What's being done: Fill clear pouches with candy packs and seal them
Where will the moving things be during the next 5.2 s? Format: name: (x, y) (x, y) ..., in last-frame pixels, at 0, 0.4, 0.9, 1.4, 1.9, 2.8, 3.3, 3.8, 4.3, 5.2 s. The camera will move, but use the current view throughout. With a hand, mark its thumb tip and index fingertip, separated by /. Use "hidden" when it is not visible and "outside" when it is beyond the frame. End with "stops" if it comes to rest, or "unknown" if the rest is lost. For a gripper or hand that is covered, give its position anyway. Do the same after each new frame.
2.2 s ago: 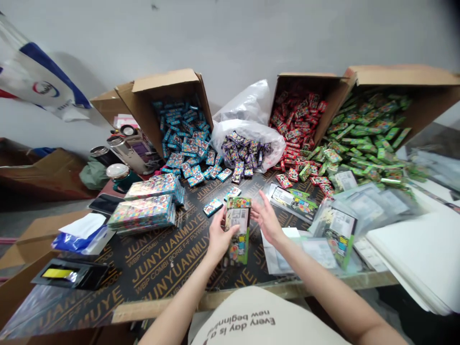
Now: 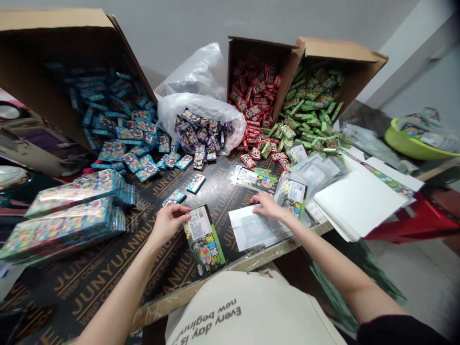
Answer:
white sticker sheet: (248, 223) (244, 204) (222, 199) (223, 206) (219, 201) (228, 231) (209, 202) (236, 208) (239, 215) (239, 214)
left hand: (194, 216)/(191, 212) (207, 211)/(207, 204) (213, 214)/(203, 197) (211, 210)/(209, 204) (218, 218)/(214, 204) (220, 222)/(220, 222) (197, 202)/(193, 203) (225, 204)/(220, 205) (227, 216)/(228, 217) (222, 217)/(225, 215)
right hand: (254, 211)/(252, 206) (257, 199)/(256, 201) (245, 212)/(251, 184) (238, 212)/(231, 202) (237, 214)/(232, 205) (233, 220)/(233, 222) (250, 216)/(252, 204) (264, 221)/(265, 218) (247, 208)/(248, 206) (227, 213)/(218, 203)

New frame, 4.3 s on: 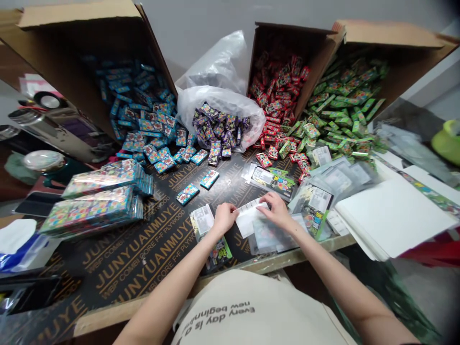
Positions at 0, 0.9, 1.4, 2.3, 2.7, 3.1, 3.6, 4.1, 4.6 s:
clear pouch with printed card: (211, 238) (211, 238) (208, 241) (209, 252) (208, 256) (208, 255) (199, 245) (204, 216) (204, 258)
left hand: (238, 215)/(239, 216) (234, 215)/(236, 214) (199, 213)/(199, 209) (208, 219)/(213, 215) (208, 219)/(209, 217) (213, 218)/(208, 219) (199, 214)/(199, 207) (191, 229)/(183, 215) (208, 221)/(208, 216)
right hand: (260, 210)/(262, 207) (239, 212)/(231, 201) (243, 204)/(245, 188) (220, 199)/(226, 171) (209, 213)/(205, 183) (209, 214)/(204, 185) (224, 192)/(234, 170) (226, 201)/(234, 173) (217, 212)/(218, 190)

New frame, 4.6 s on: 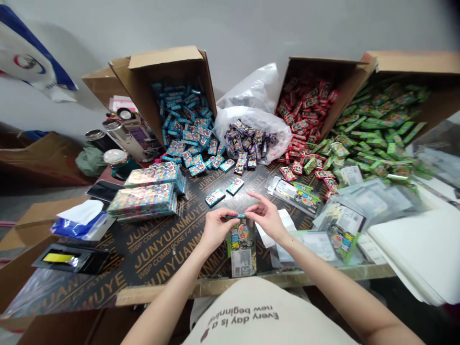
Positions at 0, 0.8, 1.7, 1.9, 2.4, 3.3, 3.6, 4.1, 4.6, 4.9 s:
clear pouch with printed card: (241, 247) (241, 249) (231, 234) (157, 219) (150, 232) stops
clear pouch with printed card: (295, 195) (295, 195) (295, 195) (295, 195) (295, 195) (294, 190) (298, 192) (233, 228) (240, 233) (239, 234)
left hand: (239, 221)/(239, 217) (236, 221)/(237, 222) (225, 239)/(228, 229) (168, 230)/(176, 212) (162, 245)/(170, 229) (215, 223)/(215, 214) (223, 220)/(225, 214) (230, 219)/(248, 211) (247, 231)/(253, 220) (242, 218)/(247, 215)
right hand: (248, 213)/(249, 194) (238, 215)/(243, 216) (253, 199)/(251, 198) (257, 202)/(255, 200) (263, 209)/(260, 207) (292, 202)/(290, 193) (290, 193)/(284, 189) (257, 215)/(254, 201) (251, 232)/(250, 217) (251, 206)/(249, 187)

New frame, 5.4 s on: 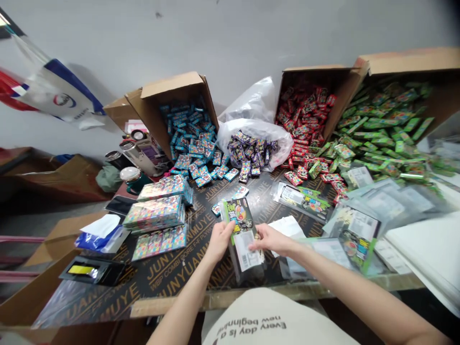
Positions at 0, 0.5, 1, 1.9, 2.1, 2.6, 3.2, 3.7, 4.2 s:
clear pouch with printed card: (242, 238) (252, 244) (258, 253) (254, 252) (224, 237) (216, 251) (215, 252) (222, 243) (225, 234)
blue candy pack: (217, 209) (217, 209) (217, 209) (217, 209) (217, 209) (222, 218) (252, 227) (251, 235) hidden
left hand: (237, 224)/(238, 232) (247, 229)/(247, 220) (248, 227)/(248, 221) (242, 229)/(241, 225) (204, 238)/(200, 231) (218, 231)/(211, 219) (239, 261)/(235, 226) (237, 252)/(232, 217) (241, 240)/(231, 208)
right hand: (250, 244)/(243, 235) (256, 221)/(250, 217) (261, 221)/(260, 218) (253, 222)/(248, 217) (225, 208)/(226, 191) (222, 211)/(218, 215) (253, 244)/(247, 217) (255, 254)/(249, 217) (251, 228)/(250, 205)

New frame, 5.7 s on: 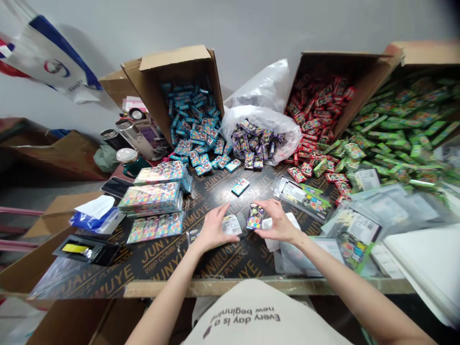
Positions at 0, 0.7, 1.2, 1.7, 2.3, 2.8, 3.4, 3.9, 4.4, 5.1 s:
clear pouch with printed card: (216, 232) (223, 225) (220, 226) (218, 230) (229, 227) (222, 228) (221, 227) (216, 228) (214, 229) (219, 230)
red candy pack: (297, 174) (297, 174) (284, 170) (246, 228) (254, 221) hidden hidden hidden hidden hidden
green candy pack: hidden hidden hidden hidden hidden hidden (263, 199) (250, 209) (233, 221) (245, 223)
left hand: (238, 235)/(232, 204) (235, 231)/(228, 200) (241, 219)/(237, 205) (244, 217)/(244, 224) (232, 238)/(231, 204) (232, 232)/(230, 207) (249, 217)/(244, 205) (238, 235)/(229, 207) (234, 213)/(226, 200) (228, 241)/(224, 206)
right hand: (258, 232)/(252, 205) (252, 219)/(254, 195) (285, 181)/(291, 169) (252, 240)/(248, 204) (253, 241)/(250, 204) (311, 174)/(321, 160) (267, 211)/(259, 180) (253, 221)/(252, 192) (246, 237)/(245, 217) (251, 236)/(245, 205)

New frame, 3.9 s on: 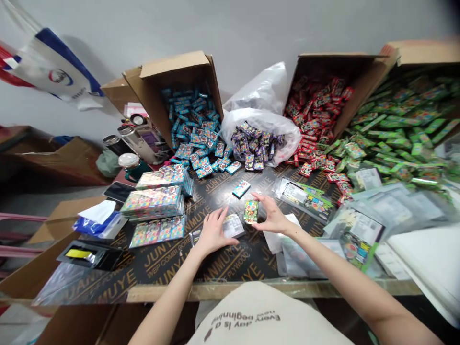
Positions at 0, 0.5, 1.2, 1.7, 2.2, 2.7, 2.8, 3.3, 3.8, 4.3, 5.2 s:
clear pouch with printed card: (218, 231) (216, 232) (221, 233) (226, 241) (230, 236) (227, 235) (228, 228) (257, 248) (260, 249) stops
green candy pack: (251, 211) (235, 223) (247, 225) (247, 222) (251, 222) (245, 218) (237, 205) hidden hidden hidden hidden
left hand: (240, 237)/(230, 209) (235, 215)/(227, 202) (230, 244)/(226, 209) (242, 244)/(234, 205) (241, 245)/(228, 202) (243, 239)/(227, 200) (242, 227)/(218, 195) (240, 217)/(250, 217) (252, 219)/(252, 217) (257, 222)/(257, 224) (254, 220)/(260, 219)
right hand: (255, 223)/(253, 194) (248, 239)/(246, 219) (253, 238)/(246, 207) (251, 238)/(238, 208) (259, 239)/(240, 202) (251, 237)/(236, 199) (249, 218)/(246, 185) (258, 211)/(262, 204) (268, 216)/(263, 215) (268, 217)/(266, 220) (289, 217)/(288, 220)

